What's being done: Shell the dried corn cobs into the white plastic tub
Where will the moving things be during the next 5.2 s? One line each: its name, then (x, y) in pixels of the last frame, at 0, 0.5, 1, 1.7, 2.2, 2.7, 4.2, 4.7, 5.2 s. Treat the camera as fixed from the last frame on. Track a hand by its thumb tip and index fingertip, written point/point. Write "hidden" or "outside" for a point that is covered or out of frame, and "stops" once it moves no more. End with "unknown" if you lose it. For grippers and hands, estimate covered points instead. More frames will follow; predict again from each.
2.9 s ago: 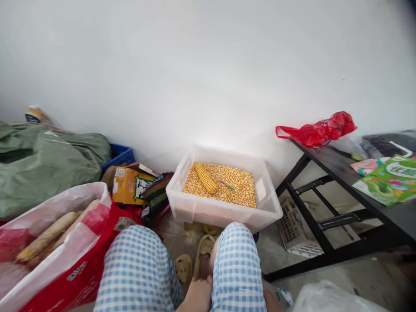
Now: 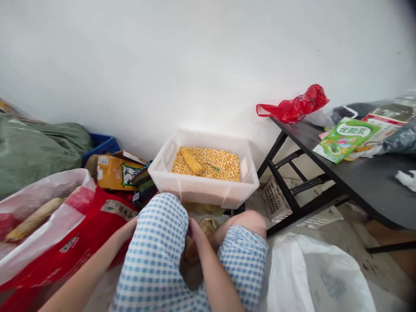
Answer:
dried yellow corn cob: (190, 160) (190, 160) (190, 160) (190, 160) (190, 160) (190, 160) hidden (200, 157) hidden
small green-handled screwdriver: (213, 167) (213, 167) (213, 167) (213, 167) (213, 167) (213, 167) (216, 161) (216, 148) (212, 149)
right hand: (184, 218)/(176, 223) (173, 206)/(170, 210) (170, 199)/(166, 194) (156, 268)/(139, 260) (174, 222)/(171, 207) (179, 242)/(172, 231) (212, 160)/(213, 162) (215, 147)/(214, 147) (210, 149)/(209, 150)

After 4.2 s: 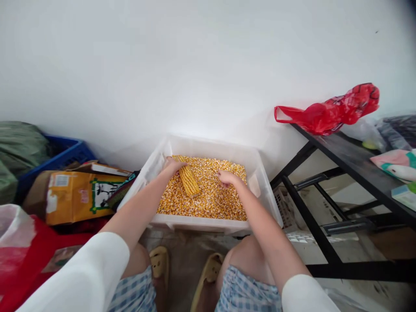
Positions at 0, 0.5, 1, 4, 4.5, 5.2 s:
dried yellow corn cob: hidden (201, 180) hidden (204, 187) (202, 187) (189, 175)
small green-handled screwdriver: (220, 177) (221, 162) (217, 163) hidden hidden (205, 187)
right hand: (216, 177)/(217, 179) (220, 162)/(219, 162) (215, 166)/(212, 166) unknown

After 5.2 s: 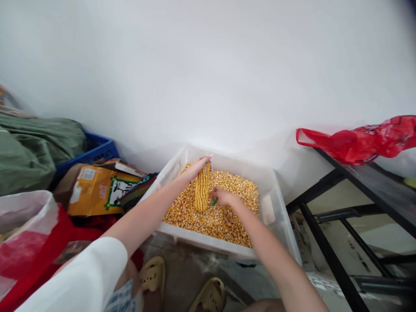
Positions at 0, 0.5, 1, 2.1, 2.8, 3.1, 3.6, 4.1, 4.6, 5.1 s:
dried yellow corn cob: (202, 186) (201, 186) (203, 187) (205, 191) stops
small green-handled screwdriver: (215, 201) (223, 172) (219, 172) (218, 173) (220, 175) (222, 174) (227, 171) (214, 172) hidden hidden
left hand: (211, 156)/(211, 163) (210, 157)/(211, 166) (215, 158)/(215, 167) (218, 158)/(221, 170) (219, 164)/(226, 169) (218, 162)/(220, 171) (217, 163)/(222, 171) (215, 162)/(218, 167) (219, 164)/(221, 171) (218, 162)/(221, 168)
right hand: (217, 200)/(212, 199) (220, 177)/(220, 172) (220, 168)/(220, 165) (221, 170)/(218, 168) (226, 169)/(220, 165) (221, 165)/(217, 168) (235, 159)/(230, 160) (217, 167)/(215, 168) (222, 165)/(218, 166) (221, 164)/(217, 165)

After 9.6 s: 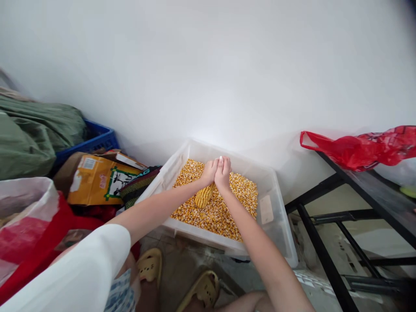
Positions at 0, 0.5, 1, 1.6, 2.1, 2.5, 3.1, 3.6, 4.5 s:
dried yellow corn cob: (205, 191) (206, 190) (205, 188) (206, 186) (204, 175) stops
small green-handled screwdriver: hidden (220, 170) (220, 169) (220, 170) (221, 165) (217, 168) (211, 174) stops
left hand: (220, 160)/(223, 167) (220, 160)/(227, 160) (219, 160)/(221, 168) (221, 159)/(220, 170) (212, 149)/(212, 157) (207, 150)/(210, 158) (204, 149)/(206, 156) stops
right hand: (221, 161)/(218, 160) (229, 160)/(222, 162) (227, 163)/(221, 163) (222, 162)/(222, 172) (221, 163)/(217, 167) (215, 168)/(213, 169) (211, 176)/(212, 177) stops

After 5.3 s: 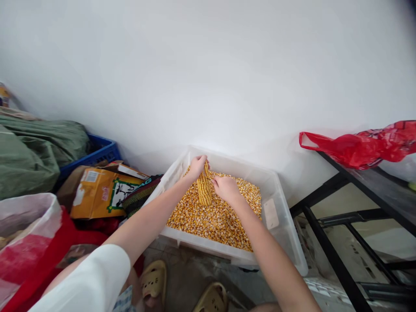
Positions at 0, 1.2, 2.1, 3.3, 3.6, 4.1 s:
right hand: (213, 181)/(215, 183) (210, 183)/(210, 186) (212, 179)/(213, 183) (215, 187)/(214, 187) (215, 186)/(215, 189) (215, 190)/(213, 189)

